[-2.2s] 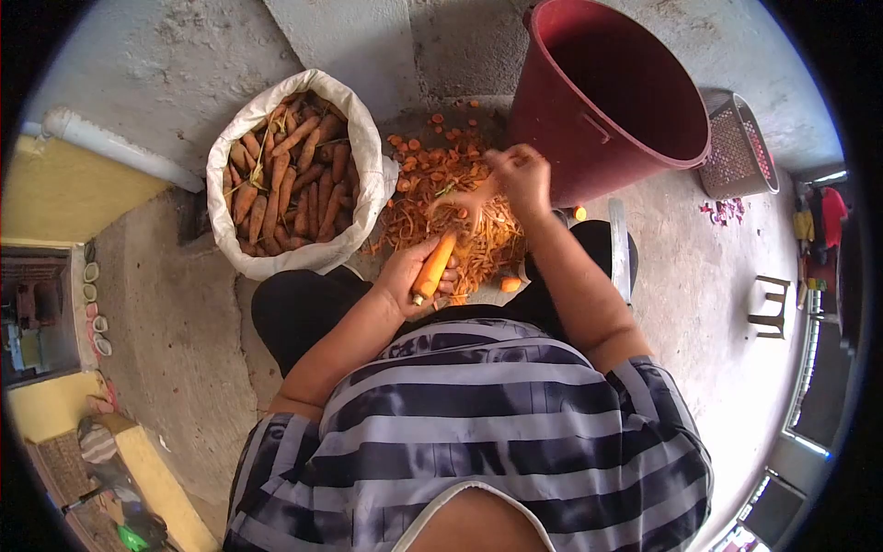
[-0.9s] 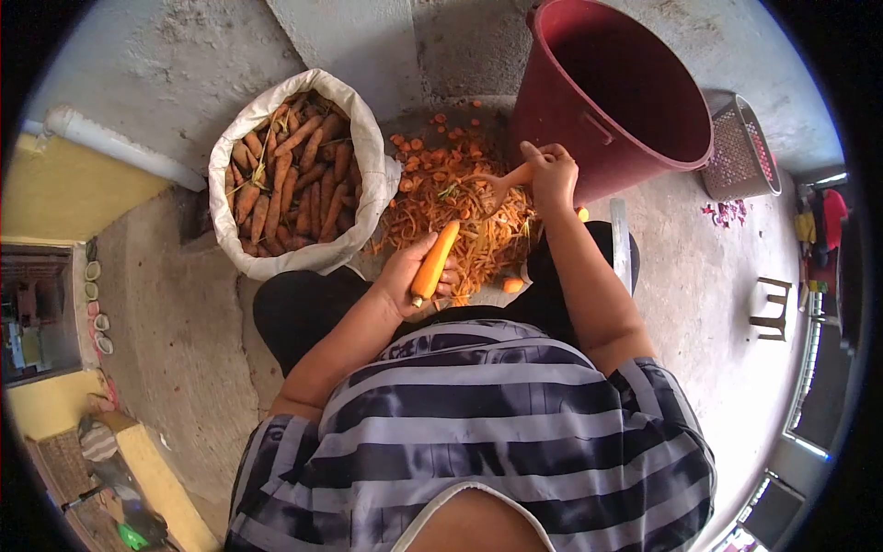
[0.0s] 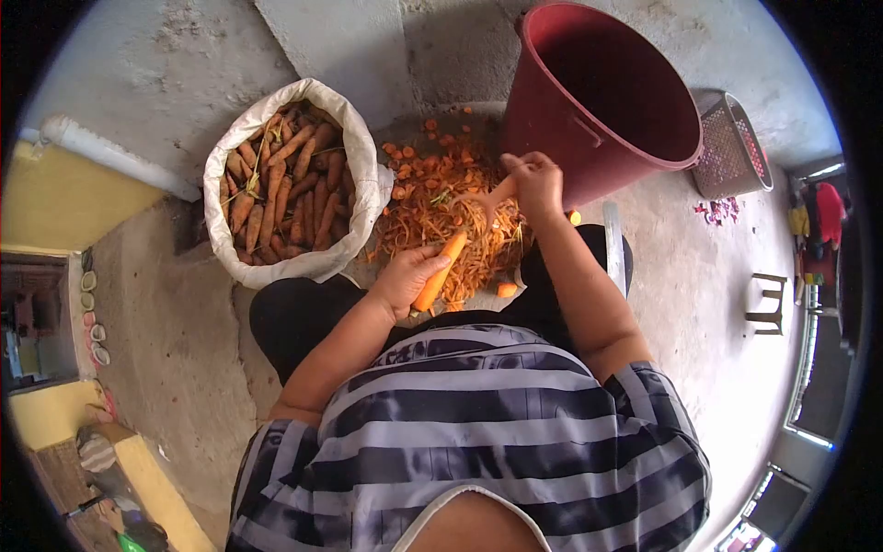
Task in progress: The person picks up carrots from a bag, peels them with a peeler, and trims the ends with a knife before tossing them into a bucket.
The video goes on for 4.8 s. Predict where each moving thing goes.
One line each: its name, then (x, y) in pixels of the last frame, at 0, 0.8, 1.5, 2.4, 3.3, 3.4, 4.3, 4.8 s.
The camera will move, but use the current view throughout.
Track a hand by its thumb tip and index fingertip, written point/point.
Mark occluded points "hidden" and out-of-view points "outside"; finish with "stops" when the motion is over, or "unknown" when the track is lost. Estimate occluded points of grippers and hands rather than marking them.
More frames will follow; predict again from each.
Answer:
slender carrot: (440, 270) (442, 264) (433, 274) (421, 260) (446, 226) (446, 226) (437, 225) (435, 236)
peach Y-shaped peeler: (493, 199) (435, 248) (435, 285) hidden (421, 226) (420, 225) (416, 213) (405, 225)
large black-handled knife: (615, 265) (616, 287) (450, 216) (426, 228) (467, 203) (469, 202) (466, 213) (474, 217)
left hand: (444, 256)/(451, 256) (448, 257)/(458, 252) (440, 270)/(452, 262) (418, 208)/(433, 214) (428, 227)/(436, 244) (432, 230)/(435, 246) (427, 244)/(421, 224) (438, 254)/(424, 253)
right hand: (504, 157)/(514, 168) (611, 317)/(631, 300) (460, 264)/(463, 236) (431, 284)/(464, 238) (478, 203)/(473, 234) (478, 203)/(475, 235) (473, 204)/(483, 246) (480, 205)/(476, 242)

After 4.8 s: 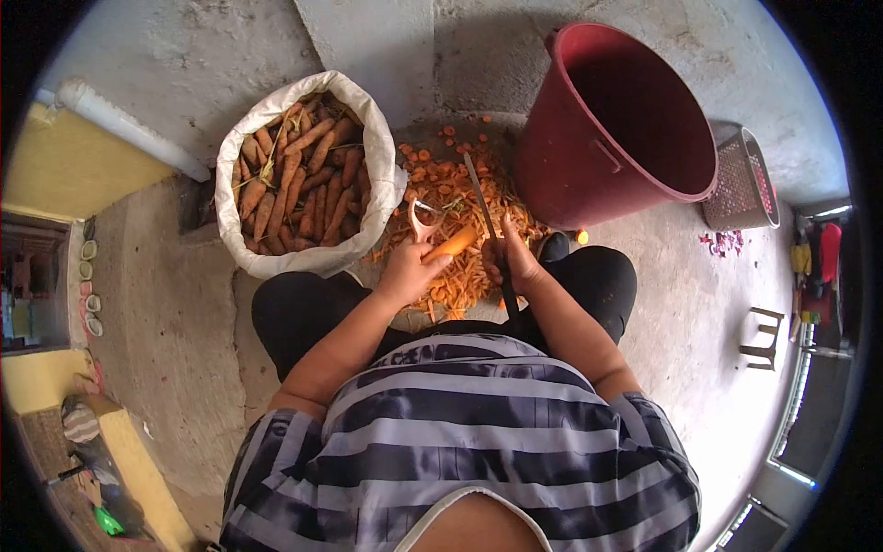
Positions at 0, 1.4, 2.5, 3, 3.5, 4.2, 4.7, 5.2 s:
thick tapered carrot: hidden hidden (439, 250) (418, 238) (425, 246) (436, 262) stops
peach Y-shaped peeler: (421, 232) (267, 176) (509, 198) (484, 218) (468, 247) (459, 238) (497, 198) (528, 190)
large black-handled knife: (491, 232) (610, 267) (622, 294) stops
left hand: (451, 264)/(436, 262) (298, 179)/(292, 202) (411, 221)/(424, 232) (410, 224)/(425, 223) (418, 226)/(435, 231) (441, 236)/(464, 239) (427, 233)/(448, 242) (426, 241)/(448, 245)
right hand: (498, 220)/(490, 256) (599, 285)/(625, 287) (507, 185)/(492, 188) (491, 239)/(498, 212) (498, 251)/(494, 226) (481, 200)/(480, 205) (519, 176)/(522, 183) (544, 170)/(547, 174)

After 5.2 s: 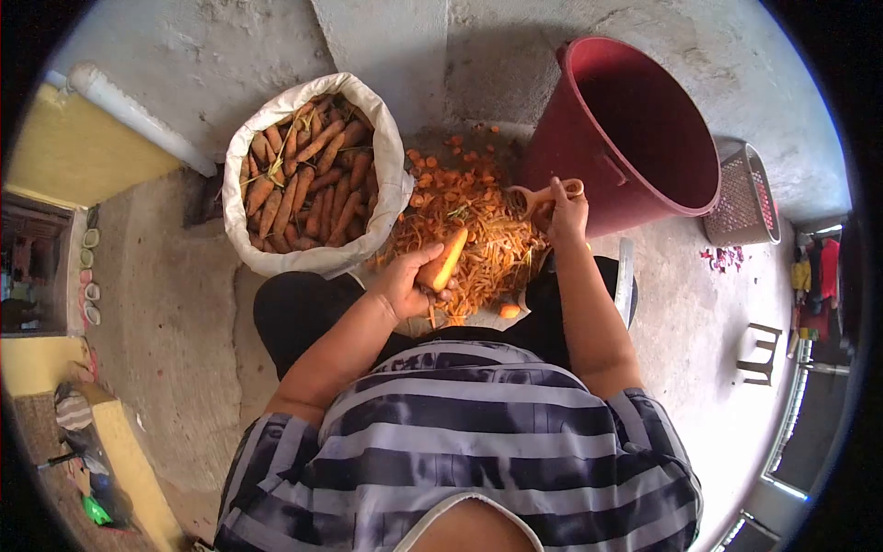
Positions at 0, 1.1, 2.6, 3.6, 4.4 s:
thick tapered carrot: (443, 261) (452, 273) (449, 277) (445, 267) (448, 279)
peach Y-shaped peeler: (535, 199) (470, 248) (518, 214) (507, 210) (475, 249)
right hand: (551, 180)/(555, 184) (487, 209)/(485, 211) (526, 192)/(532, 196) (531, 185)/(533, 192) (492, 212)/(492, 215)

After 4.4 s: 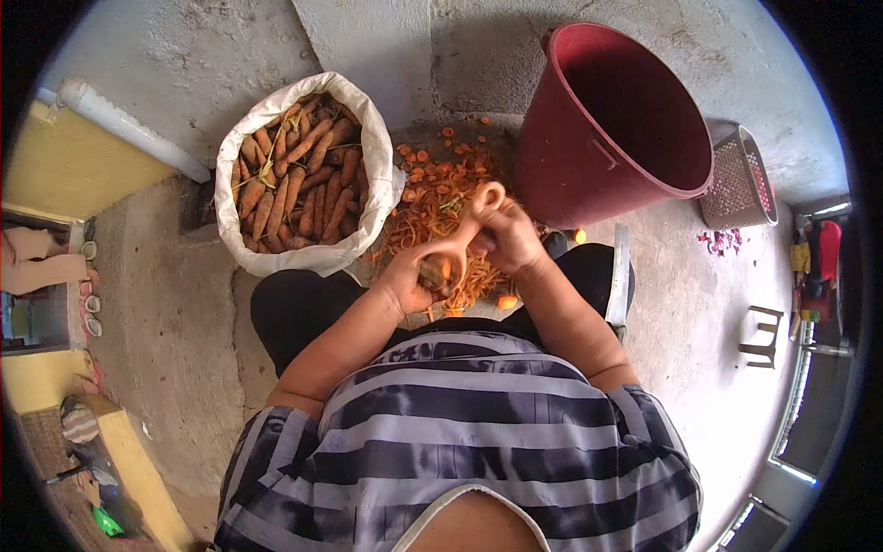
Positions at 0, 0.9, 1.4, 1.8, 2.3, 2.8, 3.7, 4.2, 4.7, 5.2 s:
peach Y-shaped peeler: (462, 239) (505, 203) (471, 220) (464, 239) (470, 214) (462, 235) (487, 218) (499, 201) stops
right hand: (477, 201)/(477, 204) (508, 184)/(514, 187) (487, 187)/(488, 191) (473, 205)/(474, 204) (481, 184)/(482, 187) (476, 200)/(474, 202) (507, 189)/(503, 190) (519, 182)/(519, 186) (522, 181)/(523, 186) (515, 177)/(517, 180)

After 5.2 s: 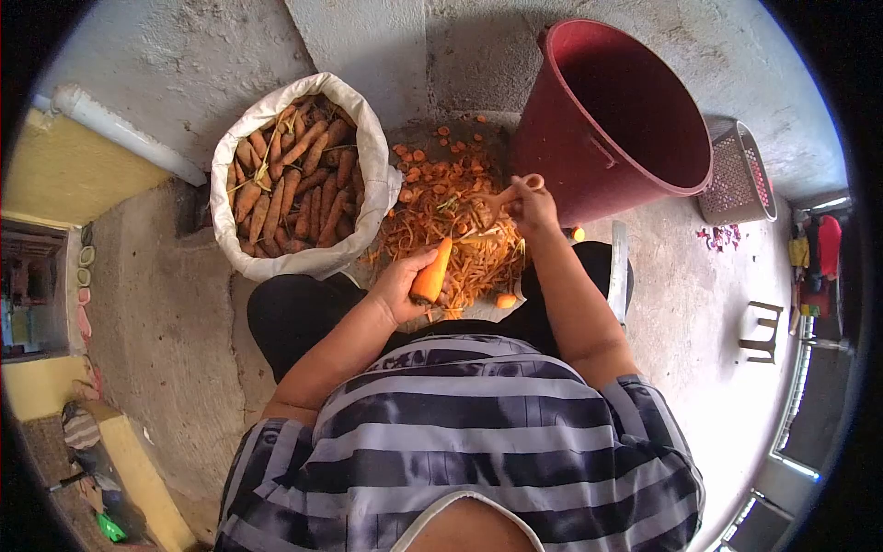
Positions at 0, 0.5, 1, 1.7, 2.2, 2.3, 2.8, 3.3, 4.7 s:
thick tapered carrot: (432, 272) (434, 276) (436, 276) (429, 253) (427, 254) (428, 257) (422, 271) (428, 270) (432, 262)
peach Y-shaped peeler: (499, 200) (492, 206) (482, 206) (448, 275) (444, 274) (446, 272) (434, 285) hidden (429, 282)
large black-handled knife: (618, 286) (618, 286) (618, 286) (614, 297) (611, 289) (580, 240) (444, 219) (444, 225) (443, 234)
right hand: (513, 177)/(515, 180) (500, 183)/(504, 186) (496, 184)/(499, 187) (581, 285)/(601, 270) (602, 301)/(600, 291) (570, 275)/(567, 259) (435, 255)/(458, 230) (439, 238)/(450, 247) (435, 257)/(456, 246)

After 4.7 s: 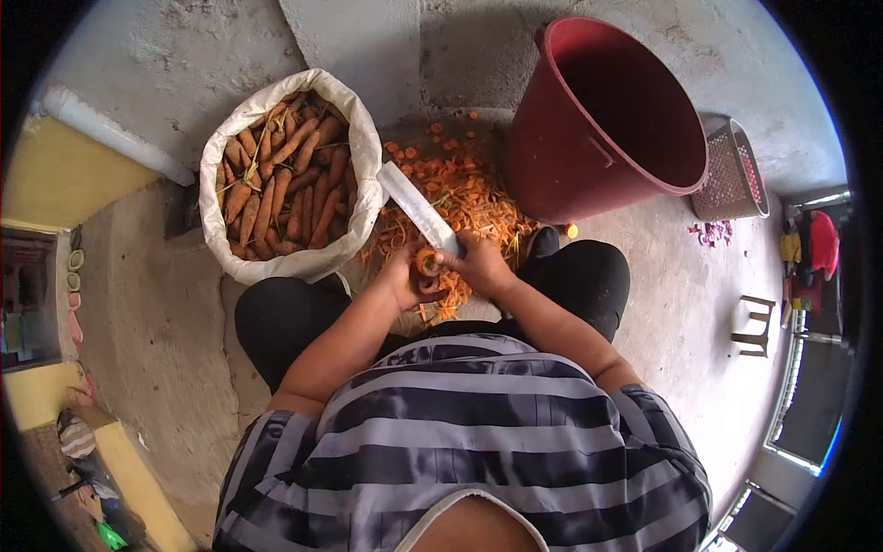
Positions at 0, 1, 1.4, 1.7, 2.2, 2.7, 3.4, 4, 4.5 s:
thick tapered carrot: (429, 264) (429, 244) (434, 260) (428, 258) (422, 245) (562, 105) hidden hidden hidden
unpeeled brownish carrot: hidden hidden hidden hidden hidden hidden hidden (344, 188) (408, 210)
peach Y-shaped peeler: (426, 284) hidden hidden (416, 239) (408, 237) (379, 211) (228, 220) (302, 167) (410, 250)
large black-handled knife: (440, 235) (455, 221) (449, 235) (444, 233) (468, 229) (614, 148) (610, 279) stops
left hand: (419, 241)/(438, 253) (420, 235)/(431, 253) (447, 278)/(436, 262) (434, 267)/(422, 260) (430, 265)/(416, 265) (408, 236)/(393, 242) (252, 224)/(244, 227) (316, 206)/(317, 186) (414, 213)/(413, 211)
right hand: (434, 259)/(454, 247) (441, 245)/(463, 241) (445, 254)/(458, 255) (440, 250)/(450, 257) (468, 219)/(462, 247) (604, 122)/(583, 124) (584, 297)/(619, 288) (460, 242)/(469, 195) (422, 237)/(438, 230)

